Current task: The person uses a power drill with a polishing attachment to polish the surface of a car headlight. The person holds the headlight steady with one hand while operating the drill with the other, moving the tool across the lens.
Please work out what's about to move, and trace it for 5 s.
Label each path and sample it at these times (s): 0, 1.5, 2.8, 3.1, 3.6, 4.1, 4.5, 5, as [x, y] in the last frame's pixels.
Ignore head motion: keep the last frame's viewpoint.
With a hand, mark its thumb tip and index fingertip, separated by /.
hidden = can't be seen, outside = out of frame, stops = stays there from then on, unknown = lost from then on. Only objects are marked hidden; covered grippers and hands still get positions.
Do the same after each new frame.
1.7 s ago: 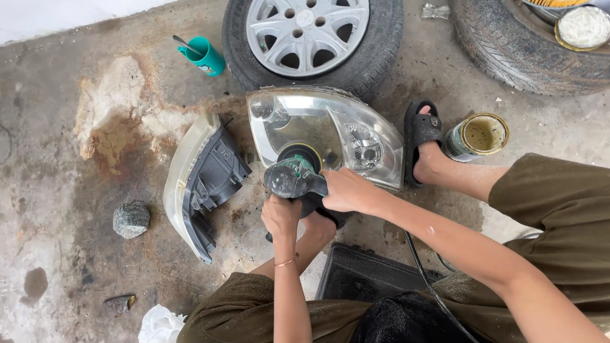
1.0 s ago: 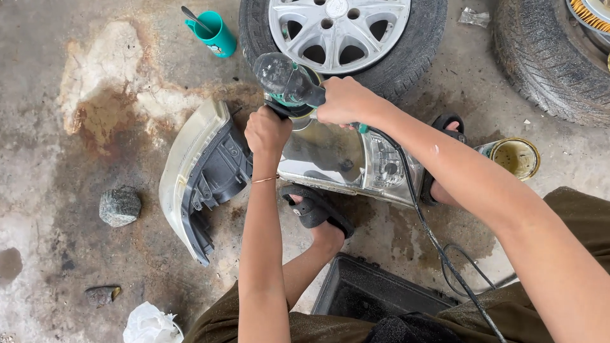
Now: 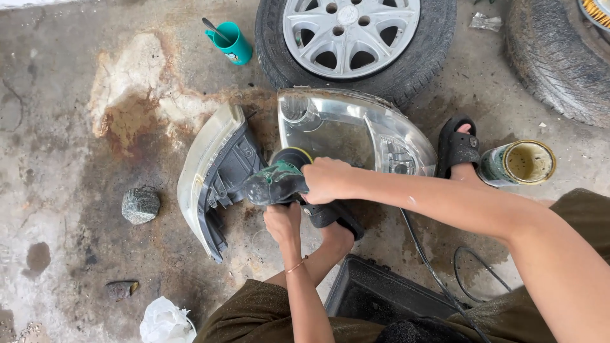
green and black electric polisher: [278, 183] [385, 119] [487, 168] [487, 172] [453, 216] [446, 228] [436, 235] [402, 218]
left hand: [290, 204]/[294, 209] [342, 144]/[340, 147] [436, 155]/[433, 149] [431, 162]/[429, 156] [401, 196]/[396, 197] [394, 199]/[386, 204] [387, 208]/[385, 213] [359, 215]/[355, 211]
right hand: [308, 197]/[312, 183] [409, 174]/[408, 169] [482, 210]/[481, 205] [478, 218]/[475, 214] [440, 256]/[445, 257] [431, 264]/[436, 277] [422, 274]/[430, 286] [399, 258]/[410, 277]

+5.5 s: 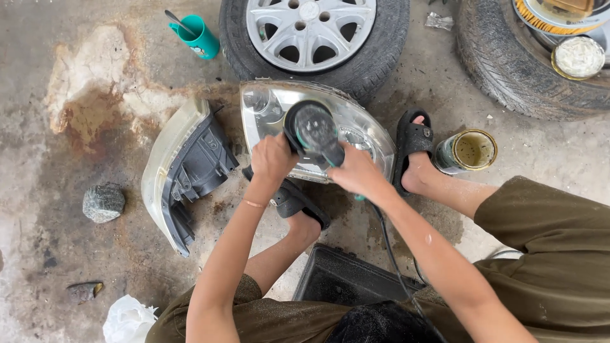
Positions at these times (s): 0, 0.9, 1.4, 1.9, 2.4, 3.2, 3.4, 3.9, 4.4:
green and black electric polisher: [314, 130] [329, 127] [285, 176] [240, 113] [270, 101] [226, 153] [213, 139] [211, 73] [231, 64]
left hand: [291, 155]/[286, 152] [307, 157]/[302, 156] [275, 197]/[275, 198] [244, 140]/[239, 141] [273, 135]/[269, 136] [245, 186]/[247, 187] [233, 170]/[236, 171] [226, 109]/[220, 111] [238, 103]/[234, 105]
right hand: [325, 175]/[332, 154] [344, 174]/[348, 159] [305, 219]/[309, 196] [260, 149]/[263, 137] [298, 134]/[300, 125] [254, 167]/[261, 161] [239, 150]/[248, 145] [243, 91]/[248, 87] [270, 88]/[273, 86]

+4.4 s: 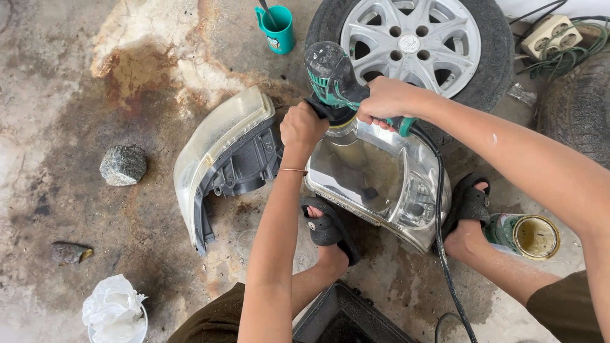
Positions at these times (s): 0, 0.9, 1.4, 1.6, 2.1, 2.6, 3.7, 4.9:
green and black electric polisher: [333, 82] [415, 126] [453, 150] [476, 161] [527, 227] [523, 251] [508, 263] [478, 290]
left hand: [319, 121]/[311, 120] [381, 162]/[370, 156] [405, 169]/[397, 173] [417, 172]/[410, 177] [462, 201]/[458, 203] [467, 218]/[465, 216] [456, 221]/[455, 220] [434, 252]/[429, 252]
right hand: [372, 122]/[372, 120] [441, 181]/[437, 176] [465, 206]/[457, 198] [481, 223]/[478, 214] [514, 275]/[509, 263] [519, 294]/[506, 281] [509, 300]/[511, 300] [466, 324]/[462, 318]

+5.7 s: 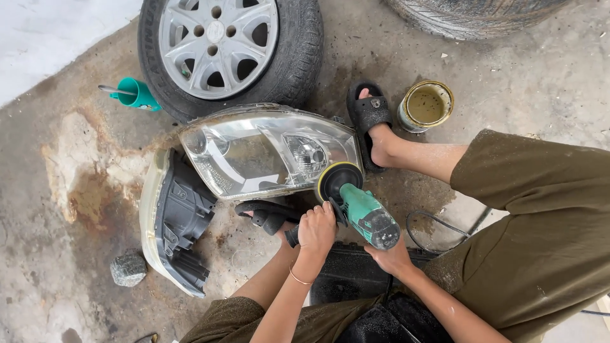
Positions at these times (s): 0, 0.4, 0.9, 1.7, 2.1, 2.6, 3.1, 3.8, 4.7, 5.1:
green and black electric polisher: [365, 212] [347, 220] [366, 207] [369, 203] [363, 210] [370, 207] [356, 212] [312, 191] [303, 152] [282, 196]
left hand: [327, 213]/[324, 210] [312, 225]/[308, 217] [328, 205]/[323, 202] [331, 198]/[327, 201] [324, 207]/[322, 206] [330, 200]/[328, 205] [318, 215]/[314, 210] [281, 213]/[274, 202] [286, 182]/[280, 178] [260, 218]/[258, 220]
right hand: [367, 243]/[375, 243] [349, 242]/[358, 245] [358, 236]/[369, 247] [362, 236]/[371, 252] [358, 244]/[372, 260] [358, 239]/[368, 255] [354, 246]/[364, 261] [324, 224]/[325, 219] [311, 203]/[319, 198] [298, 234]/[298, 224]

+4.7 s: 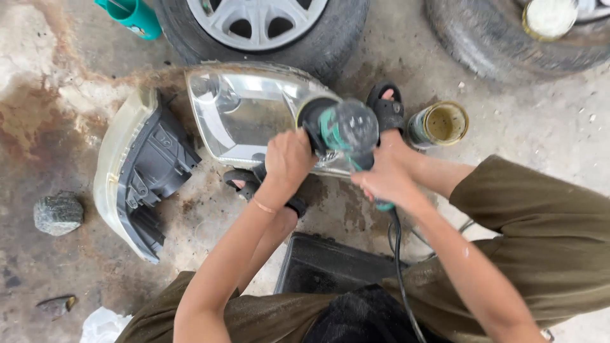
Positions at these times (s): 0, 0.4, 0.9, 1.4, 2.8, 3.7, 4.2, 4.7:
green and black electric polisher: [345, 129] [305, 169] [229, 106] [252, 75] [180, 55] [181, 126] [181, 67] [226, 137]
left hand: [308, 156]/[301, 151] [270, 188]/[265, 189] [214, 140]/[213, 139] [241, 113]/[237, 111] [191, 101]/[187, 99] [203, 156]/[208, 158] [200, 114]/[194, 113] [235, 176]/[233, 179]
right hand: [351, 182]/[359, 180] [321, 211]/[319, 202] [249, 153]/[254, 139] [269, 133]/[273, 125] [220, 92]/[223, 87] [217, 139]/[218, 124] [225, 97]/[231, 91] [263, 160]/[263, 153]

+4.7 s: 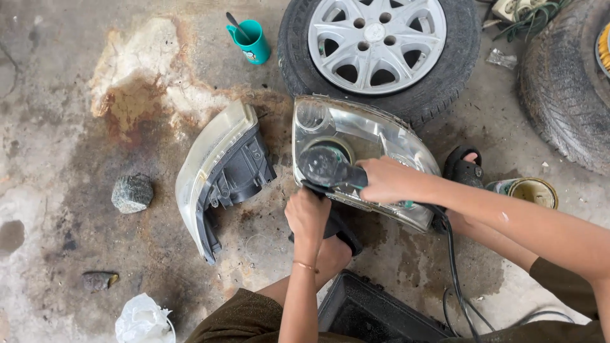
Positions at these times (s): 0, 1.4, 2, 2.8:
green and black electric polisher: [326, 165] [410, 123] [403, 203] [425, 237]
left hand: [318, 202]/[315, 203] [376, 153]/[373, 157] [362, 213]/[356, 210] [367, 231]/[369, 228]
right hand: [366, 194]/[362, 187] [444, 168]/[437, 162] [423, 246]/[419, 227] [418, 272]/[442, 293]

